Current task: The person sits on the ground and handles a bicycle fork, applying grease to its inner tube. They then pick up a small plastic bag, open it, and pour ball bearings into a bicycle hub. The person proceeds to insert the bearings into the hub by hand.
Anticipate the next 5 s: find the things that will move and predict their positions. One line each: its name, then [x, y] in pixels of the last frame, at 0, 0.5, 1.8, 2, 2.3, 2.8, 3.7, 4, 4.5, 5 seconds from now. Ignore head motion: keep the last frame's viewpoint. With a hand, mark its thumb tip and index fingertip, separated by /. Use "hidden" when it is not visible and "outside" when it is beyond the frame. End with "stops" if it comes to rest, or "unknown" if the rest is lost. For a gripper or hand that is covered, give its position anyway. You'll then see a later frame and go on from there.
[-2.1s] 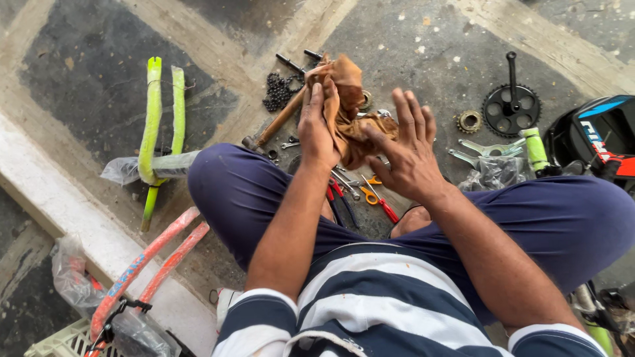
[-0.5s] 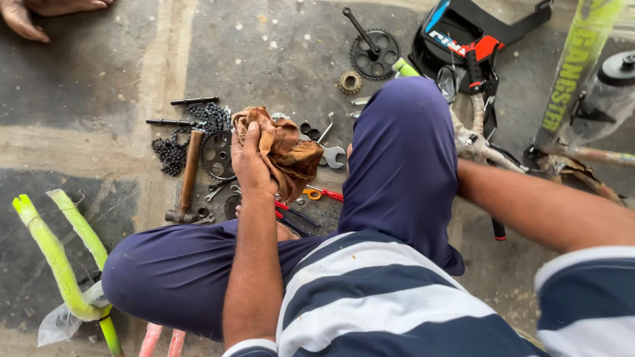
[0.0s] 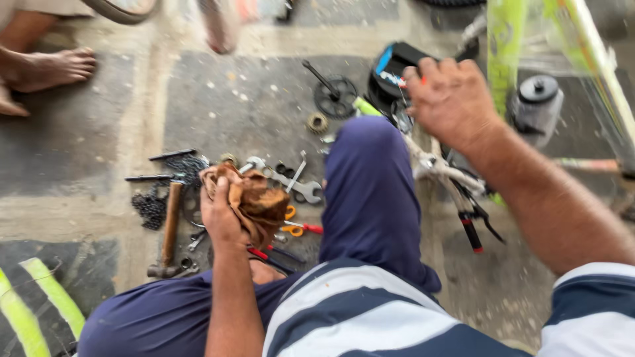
brown cloth rag: [252, 201] [246, 184] [176, 269] [165, 282] [165, 282] [165, 282] hidden hidden hidden hidden
small clear plastic bag: hidden hidden hidden hidden [241, 176] [229, 167] [254, 154] [252, 165] [251, 160] [249, 160]
bunch of steel ball bearings: hidden hidden hidden hidden hidden hidden [247, 158] [250, 161] [254, 165] [255, 171]
left hand: [224, 176]/[221, 166] [234, 180]/[232, 170] [39, 280]/[20, 271] [143, 177]/[123, 174] [163, 183]/[149, 178] [169, 164]/[165, 162] [242, 163]/[246, 154] [244, 164]/[249, 155] [240, 162]/[245, 151] [242, 166]/[247, 164]
right hand: [411, 114]/[412, 74] [268, 219]/[246, 198] [265, 203]/[265, 192] [237, 184]/[239, 175] [236, 180]/[240, 174] [220, 172]/[220, 166] [256, 150]/[251, 139] [253, 166]/[252, 159] [258, 151]/[254, 143] [257, 152]/[253, 139]

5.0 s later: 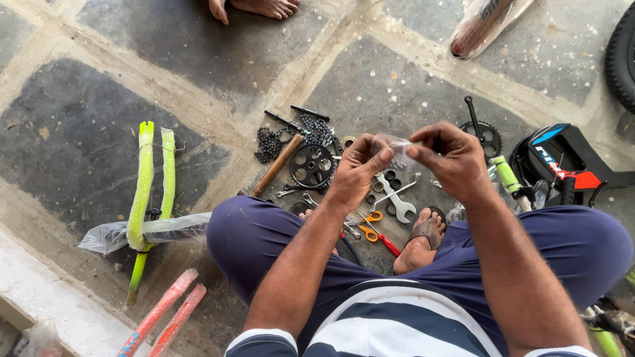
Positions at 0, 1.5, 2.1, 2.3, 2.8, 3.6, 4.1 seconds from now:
small clear plastic bag: [394, 152] [396, 148] [398, 164] [403, 159] [396, 171] [370, 156] [366, 147]
bunch of steel ball bearings: [393, 164] [384, 157] [394, 171] [399, 171] [393, 175] [368, 160] [355, 152]
left hand: [385, 153]/[387, 153] [372, 144]/[372, 144] [389, 158]/[392, 156] [389, 159]/[395, 159] [390, 151]/[396, 155] [355, 142]/[355, 141] [349, 135]/[350, 136]
right hand: [408, 149]/[411, 137] [415, 152]/[423, 128] [411, 159]/[414, 133] [411, 145]/[408, 139] [395, 154]/[395, 147] [368, 246]/[366, 243] [375, 231]/[367, 218]

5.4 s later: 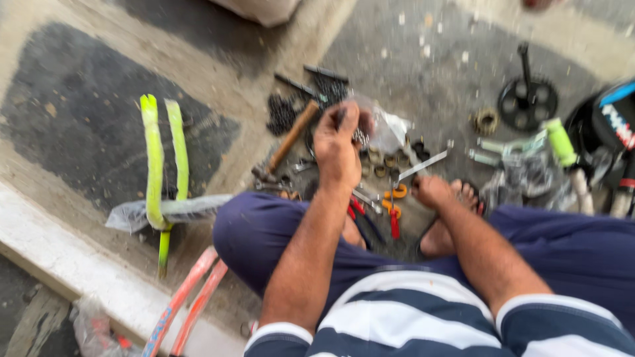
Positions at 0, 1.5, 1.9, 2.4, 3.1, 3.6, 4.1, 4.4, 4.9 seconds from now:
small clear plastic bag: [379, 127] [387, 125] [393, 120] [397, 123] [404, 121] [407, 118] [413, 150] [412, 147] [406, 147]
red-handled screwdriver: [394, 217] [422, 152] [405, 139] [405, 119] [415, 118] [422, 108] [401, 200] [394, 235] [394, 235]
left hand: [351, 109]/[355, 107] [363, 103]/[367, 103] [387, 108]/[389, 111] [399, 118]/[398, 113] [406, 120]/[397, 124] [405, 121]/[399, 125] [405, 126]/[408, 126] [405, 125]/[409, 123] [401, 120]/[403, 122]
right hand: [401, 189]/[407, 179] [417, 149]/[410, 139] [400, 139]/[399, 137] [399, 113]/[396, 114] [410, 106]/[411, 101] [413, 96]/[413, 92] [406, 182]/[405, 168] [388, 174]/[391, 171] [409, 162]/[411, 158]

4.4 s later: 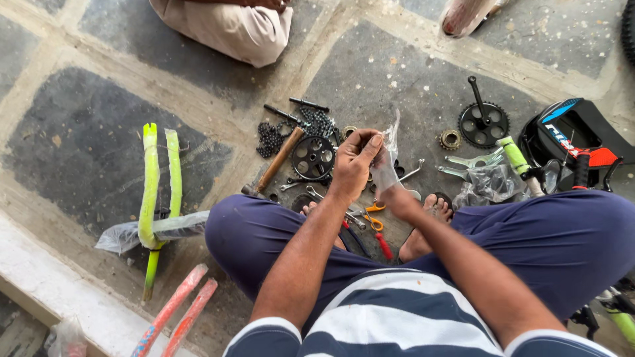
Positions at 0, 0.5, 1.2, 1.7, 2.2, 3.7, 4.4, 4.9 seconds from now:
small clear plastic bag: [385, 159] [380, 157] [387, 172] [382, 171] [382, 171] [373, 160] [272, 158] [179, 318]
bunch of steel ball bearings: hidden hidden [386, 166] [390, 166] [390, 173] [389, 171] [406, 170] hidden
left hand: [377, 139]/[381, 138] [374, 136]/[376, 138] [391, 172]/[389, 149] [375, 183]/[391, 153] [378, 180]/[391, 157] [370, 155]/[369, 148] [270, 159]/[274, 154] [176, 304]/[181, 299]
right hand: [369, 190]/[372, 189] [382, 169]/[383, 164] [401, 145]/[377, 148] [403, 148]/[387, 149] [410, 147]/[387, 149] [409, 145]/[389, 152] [425, 132]/[395, 148] unknown

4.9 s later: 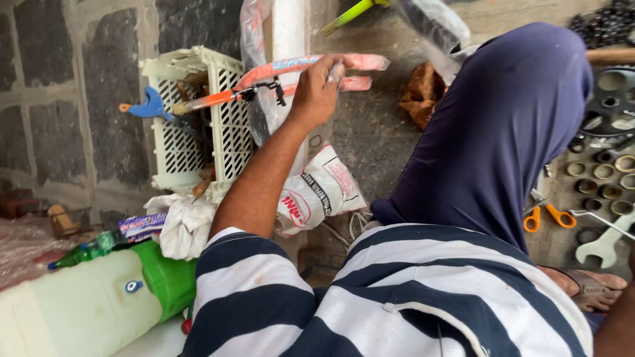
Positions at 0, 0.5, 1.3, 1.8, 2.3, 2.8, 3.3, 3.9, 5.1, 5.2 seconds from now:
round metal bearing cup: hidden hidden [609, 175] [609, 175] hidden hidden hidden [595, 113] outside [628, 185]
left hand: [348, 61]/[352, 62] [297, 216]/[282, 221] [295, 204]/[287, 200] [558, 122]/[564, 97] [545, 178]/[568, 164] [547, 174]/[563, 167] [562, 186]/[580, 174] outside/[622, 115] outside [630, 207]/outside

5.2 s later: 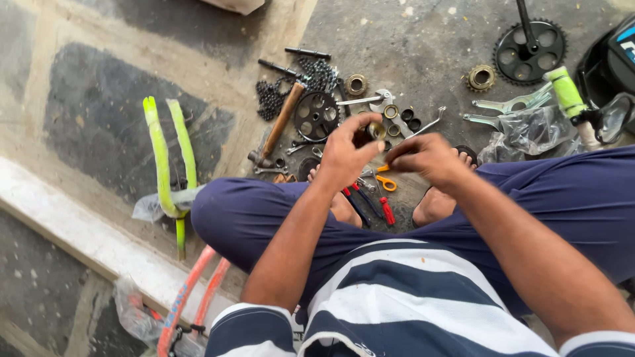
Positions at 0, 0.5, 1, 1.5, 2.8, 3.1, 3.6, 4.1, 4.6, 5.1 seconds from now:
round metal bearing cup: [372, 133] [389, 143] [390, 143] stops
left hand: [381, 143]/[379, 117] [389, 157]/[385, 133] [389, 156]/[389, 133] [390, 157]/[390, 133] [392, 155]/[392, 135] [392, 156]/[394, 138] [390, 156]/[393, 133] [387, 152]/[391, 137] [388, 152]/[393, 139] [391, 156]/[395, 134]
right hand: [390, 164]/[382, 160] [402, 140]/[396, 134] [400, 140]/[396, 133] [399, 143]/[399, 137] [401, 144]/[398, 137] [397, 149]/[401, 144] [407, 139]/[405, 135] [402, 146]/[398, 140] [398, 150]/[400, 143] [408, 143]/[403, 137]

